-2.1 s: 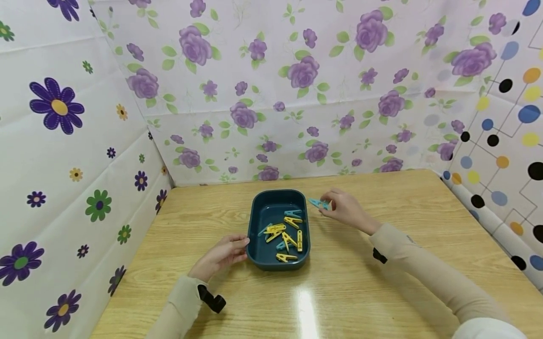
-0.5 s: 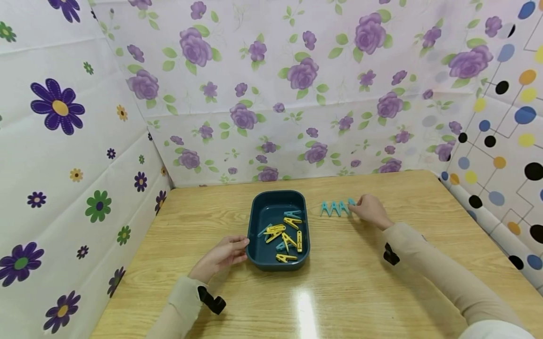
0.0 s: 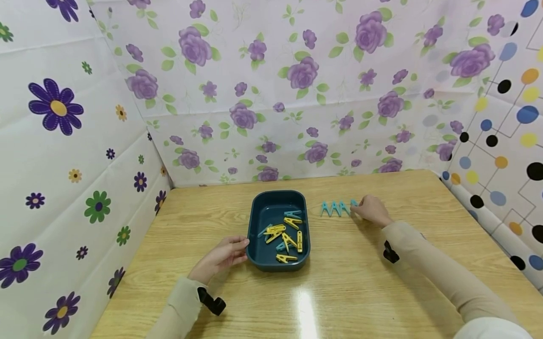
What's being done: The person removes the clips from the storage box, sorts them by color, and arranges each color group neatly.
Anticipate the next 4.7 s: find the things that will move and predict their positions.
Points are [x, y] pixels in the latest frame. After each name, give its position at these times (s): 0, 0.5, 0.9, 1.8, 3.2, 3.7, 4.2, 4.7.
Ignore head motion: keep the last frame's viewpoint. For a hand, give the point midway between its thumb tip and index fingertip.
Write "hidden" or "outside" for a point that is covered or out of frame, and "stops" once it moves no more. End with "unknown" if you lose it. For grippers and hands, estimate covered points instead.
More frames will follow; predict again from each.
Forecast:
right hand: [352, 210] [356, 210] [354, 210] [349, 200] [315, 200] [302, 199] [291, 199] [279, 199]

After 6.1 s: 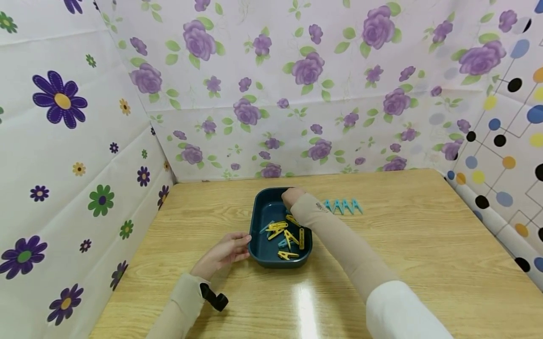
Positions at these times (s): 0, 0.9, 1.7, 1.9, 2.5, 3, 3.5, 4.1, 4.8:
light blue clothes clip: hidden [280, 212] [283, 208] [285, 208] [291, 204] [295, 202] [301, 207] [313, 205] [343, 192]
right hand: [285, 205] [284, 212] [283, 206] [284, 206] [289, 202] [295, 204] [301, 208] [313, 205] [340, 192]

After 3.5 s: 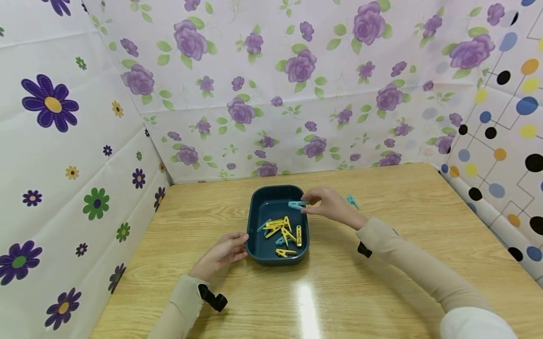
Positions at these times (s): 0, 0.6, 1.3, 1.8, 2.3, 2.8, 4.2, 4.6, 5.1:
light blue clothes clip: [297, 204] [309, 202] [338, 188] [353, 187] [357, 190] [359, 195] [362, 200] stops
right hand: [297, 205] [309, 203] [336, 188] [349, 188] [353, 191] [356, 198] [362, 197] [359, 192] [358, 191]

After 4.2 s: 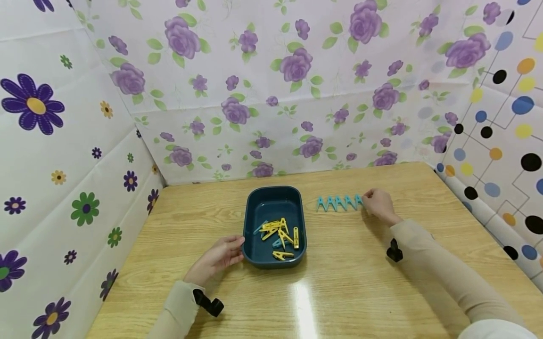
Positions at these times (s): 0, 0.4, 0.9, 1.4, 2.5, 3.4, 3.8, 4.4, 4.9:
right hand: [359, 197] [355, 192] [355, 191] [344, 191] [307, 195] [274, 225] [267, 248] [271, 244] [279, 238]

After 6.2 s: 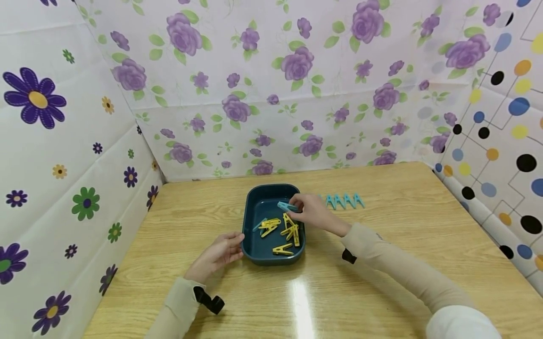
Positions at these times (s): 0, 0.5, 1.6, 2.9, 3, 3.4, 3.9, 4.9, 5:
light blue clothes clip: [286, 207] [295, 202] [318, 199] [349, 190] [351, 190] [358, 193] [365, 196] stops
right hand: [285, 210] [294, 205] [312, 202] [344, 191] [346, 192] [353, 194] [361, 199] [366, 197] [366, 195]

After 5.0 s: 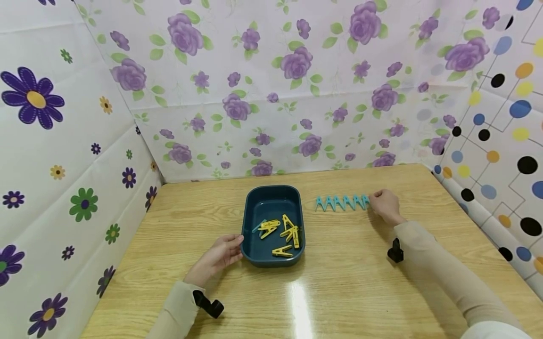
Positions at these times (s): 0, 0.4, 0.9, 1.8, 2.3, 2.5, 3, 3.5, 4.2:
right hand: [366, 196] [361, 192] [351, 191] [333, 187] [325, 190] [319, 192] [303, 196] [292, 202] [278, 209]

